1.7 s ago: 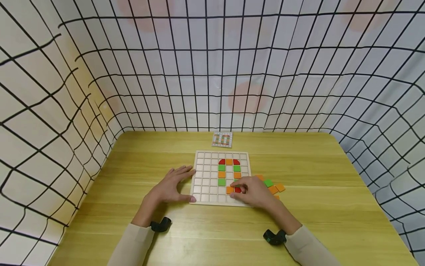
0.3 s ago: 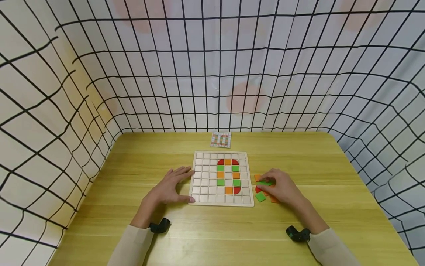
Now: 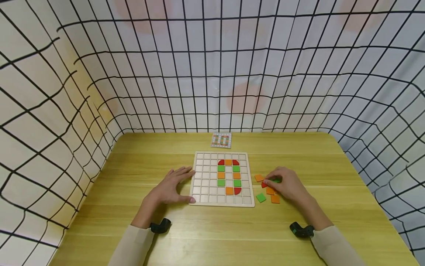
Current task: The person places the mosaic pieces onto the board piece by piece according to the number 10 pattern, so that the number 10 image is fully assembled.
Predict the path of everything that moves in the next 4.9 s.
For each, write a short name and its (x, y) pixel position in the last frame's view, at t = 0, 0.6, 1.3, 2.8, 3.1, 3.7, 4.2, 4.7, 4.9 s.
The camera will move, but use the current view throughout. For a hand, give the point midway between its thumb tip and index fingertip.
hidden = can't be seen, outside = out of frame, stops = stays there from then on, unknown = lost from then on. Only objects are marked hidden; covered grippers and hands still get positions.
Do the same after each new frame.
red quarter-circle tile: (264, 185) (263, 185) (263, 186) (223, 189) stops
right hand: (266, 181) (262, 185) (266, 187) (227, 190) (225, 192) (224, 191) (233, 185) (260, 178) (269, 178)

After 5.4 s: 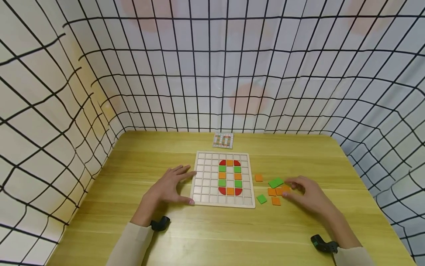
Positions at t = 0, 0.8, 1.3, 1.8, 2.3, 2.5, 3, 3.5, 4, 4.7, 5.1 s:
orange square tile: (286, 188) (288, 191) (271, 177) (230, 162) (207, 161) (202, 161) stops
right hand: (285, 187) (289, 191) (274, 178) (233, 163) (210, 162) (206, 161) (204, 161) (209, 160) (234, 164) (277, 173) (284, 176)

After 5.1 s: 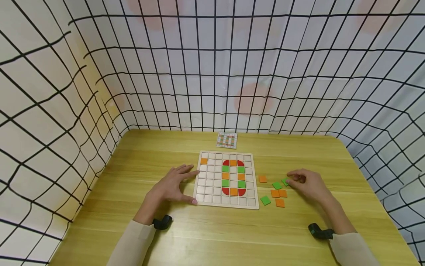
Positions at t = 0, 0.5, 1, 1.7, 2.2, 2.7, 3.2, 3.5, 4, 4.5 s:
green square tile: (286, 182) (289, 181) (286, 179) (265, 166) (241, 159) (218, 161) (211, 161) stops
right hand: (289, 178) (292, 180) (289, 180) (268, 168) (246, 161) (222, 162) (215, 162) (215, 162) (217, 161) (236, 164)

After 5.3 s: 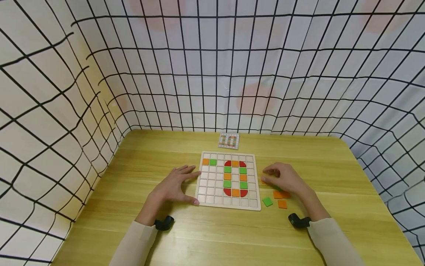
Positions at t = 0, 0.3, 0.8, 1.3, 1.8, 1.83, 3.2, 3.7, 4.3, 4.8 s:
orange square tile: (264, 180) (264, 180) (264, 180) (261, 176) (249, 170) (247, 169) (213, 168) stops
right hand: (265, 175) (266, 179) (267, 180) (263, 176) (251, 171) (250, 171) (215, 169) (215, 168) (221, 168) (246, 170)

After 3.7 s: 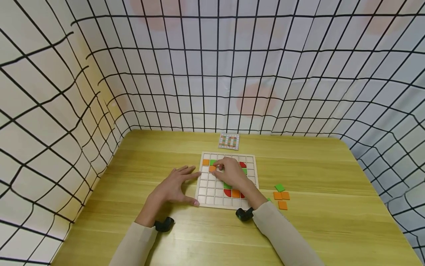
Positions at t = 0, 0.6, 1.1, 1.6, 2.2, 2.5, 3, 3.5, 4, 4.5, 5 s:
green square tile: (280, 188) (280, 188) hidden hidden (279, 181) (280, 177) (279, 177) (279, 174) (265, 169) (244, 167) (222, 171)
right hand: (215, 169) (222, 168) (247, 171) (272, 177) (281, 175) (282, 172) (283, 177) (283, 175) (268, 170) (248, 168) (226, 172)

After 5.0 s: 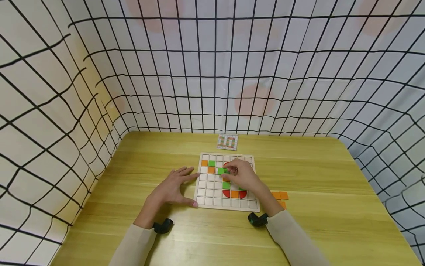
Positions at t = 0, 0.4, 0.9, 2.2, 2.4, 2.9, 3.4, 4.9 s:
green square tile: (221, 171) (214, 175) (211, 177) stops
orange square tile: (284, 196) (284, 196) (284, 196) (284, 196) (284, 196) (284, 196) (284, 196) (276, 181)
right hand: (225, 173) (217, 177) (215, 178) (239, 177) (249, 179) (272, 183) (286, 189) (278, 182)

